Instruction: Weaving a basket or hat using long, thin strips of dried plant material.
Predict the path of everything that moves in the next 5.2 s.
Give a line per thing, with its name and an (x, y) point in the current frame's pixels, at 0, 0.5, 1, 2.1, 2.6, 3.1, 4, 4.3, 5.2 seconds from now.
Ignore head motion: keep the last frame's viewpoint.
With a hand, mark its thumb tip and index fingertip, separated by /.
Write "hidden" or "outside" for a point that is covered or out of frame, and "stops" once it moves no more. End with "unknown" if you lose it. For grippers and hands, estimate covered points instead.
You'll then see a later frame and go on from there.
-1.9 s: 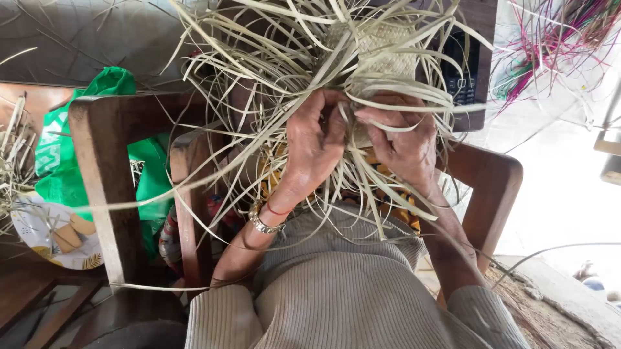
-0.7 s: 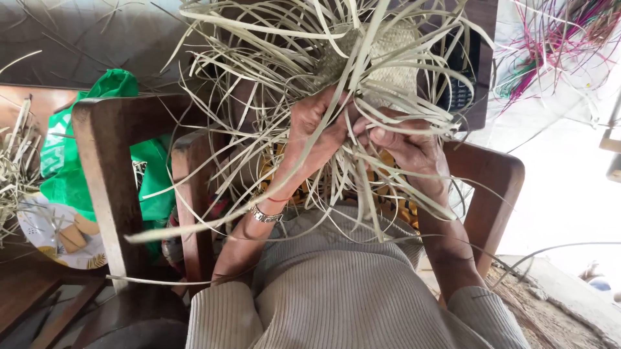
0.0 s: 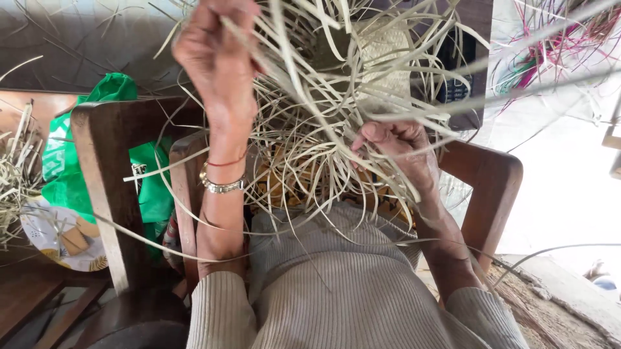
partly woven straw basket with loose strips: (374, 74) (368, 74) (365, 78) (368, 68) (366, 66) (364, 64) (362, 63) (371, 70) (375, 75)
left hand: (247, 6)/(250, 22) (109, 6)/(132, 7) (335, 117)/(341, 118) (349, 92)/(354, 95) (344, 116)/(341, 92) (345, 102)/(335, 92) (319, 105)/(322, 95) (341, 103)/(342, 85) (347, 90)/(336, 117)
right hand: (367, 131)/(358, 121) (367, 130)/(356, 141) (356, 131)/(351, 145) (362, 102)/(358, 86) (369, 103)/(356, 98) (362, 99)/(351, 90) (347, 107)/(352, 105) (335, 175)/(353, 162) (354, 334)/(336, 330)

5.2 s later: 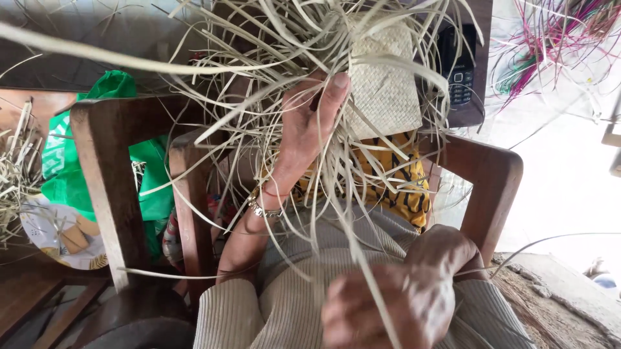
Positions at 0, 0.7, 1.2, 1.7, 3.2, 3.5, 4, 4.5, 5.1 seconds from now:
left hand: (345, 88)/(334, 115) (313, 99)/(326, 103) (332, 111)/(340, 105) (332, 96)/(345, 94) (337, 135)/(336, 124) (356, 125)/(358, 123) (351, 118)/(356, 117) (352, 104)/(357, 110) (354, 109)/(359, 99)
right hand: (351, 331)/(334, 326) (382, 117)/(373, 117) (340, 104)/(343, 104) (354, 135)/(359, 113) (378, 130)/(372, 136) (378, 116)/(376, 110) (361, 113)/(360, 96) (363, 114)/(360, 102) (383, 112)/(389, 109)

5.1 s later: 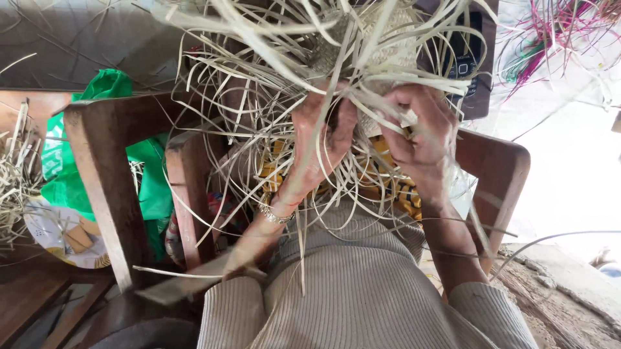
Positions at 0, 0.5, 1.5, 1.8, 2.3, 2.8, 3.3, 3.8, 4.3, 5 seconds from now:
partly woven straw basket with loose strips: (374, 68) (371, 67) (366, 73) (367, 74) (363, 74) (374, 74) (364, 70) (366, 66) stops
left hand: (350, 103)/(356, 93) (348, 113)/(363, 96) (354, 107)/(364, 97) (359, 108)/(365, 104) (343, 118)/(350, 114) (350, 105)/(358, 108) (352, 106)/(359, 101) (351, 106)/(355, 95) (350, 100)/(354, 89) (346, 93)/(349, 91)
right hand: (381, 105)/(387, 103) (373, 110)/(372, 111) (361, 102)/(372, 84) (370, 94)/(374, 85) (382, 97)/(383, 82) (354, 157)/(365, 153) (378, 126)/(371, 99) (372, 113)/(372, 100) (370, 111)/(372, 91) (376, 107)/(373, 99)

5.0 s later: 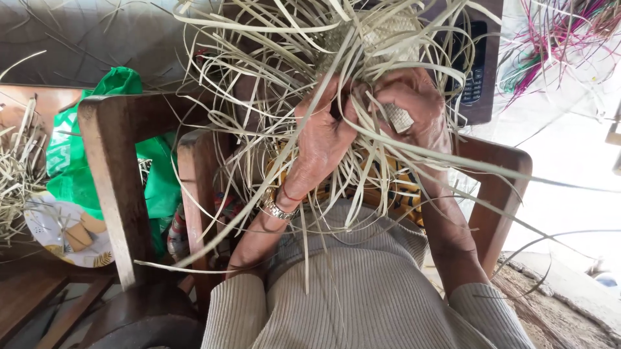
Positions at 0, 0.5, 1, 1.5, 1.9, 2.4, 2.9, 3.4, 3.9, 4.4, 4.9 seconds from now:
partly woven straw basket with loose strips: (376, 70) (380, 76) (379, 92) (373, 89) (373, 90) (376, 87) (378, 78) (383, 69) (383, 77) (383, 69) (386, 64)
left hand: (359, 93)/(360, 92) (376, 100)/(366, 108) (364, 115)/(348, 130) (339, 107)/(343, 86) (352, 114)/(350, 127) (350, 123)/(358, 110) (350, 118)/(360, 105) (356, 110)/(365, 101) (371, 115)/(377, 104) (376, 111)/(383, 104) (360, 105)/(370, 87)
right hand: (382, 110)/(379, 103) (379, 178)/(370, 155) (511, 145)/(459, 169) (486, 112)/(419, 143) (482, 126)/(422, 141) (374, 132)/(370, 125) (376, 124)/(378, 120) (391, 144)/(389, 142) (403, 123)/(389, 122) (404, 111)/(394, 111) (371, 96)/(373, 82)

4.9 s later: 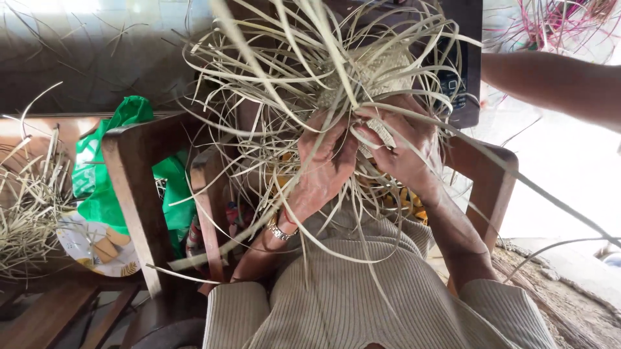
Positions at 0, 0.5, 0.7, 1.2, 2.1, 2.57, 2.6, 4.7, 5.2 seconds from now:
partly woven straw basket with loose strips: (369, 97) (372, 94) (370, 93) (371, 92) (371, 90) (373, 94) (373, 95) (378, 94) (382, 91)
left hand: (350, 130)/(357, 115) (344, 124)/(349, 110) (354, 127)/(362, 129) (373, 141)/(363, 141) (356, 110)/(360, 124) (324, 123)/(347, 114) (327, 124)/(348, 116) (322, 95)/(333, 88) (352, 117)/(356, 121)
right hand: (357, 126)/(358, 115) (370, 159)/(373, 154) (385, 136)/(380, 125) (381, 129)/(376, 123) (370, 127)/(376, 117) (499, 158)/(483, 176) (499, 149)/(479, 166) (398, 197)/(409, 168) (448, 164)/(454, 160)

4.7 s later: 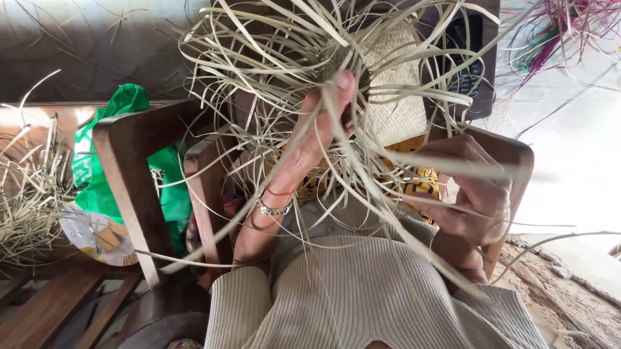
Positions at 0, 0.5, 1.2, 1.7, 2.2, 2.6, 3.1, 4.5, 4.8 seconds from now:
partly woven straw basket with loose strips: (383, 85) (386, 83) (377, 82) (376, 83) (372, 81) (372, 82) (374, 79) (376, 86) (379, 87)
left hand: (325, 86)/(336, 79) (353, 111)/(358, 115) (339, 100)/(342, 100) (337, 103)/(341, 100) (343, 125)/(354, 113) (340, 148)/(353, 123) (351, 125)/(357, 105) (372, 126)/(374, 127) (370, 129)/(376, 124)
right hand: (400, 198)/(413, 168) (456, 164)/(463, 160) (439, 127)/(428, 142) (447, 148)/(437, 160) (392, 115)/(379, 103) (364, 122)/(357, 111) (364, 128)/(361, 128) (381, 124)/(378, 126) (404, 133)/(398, 138)

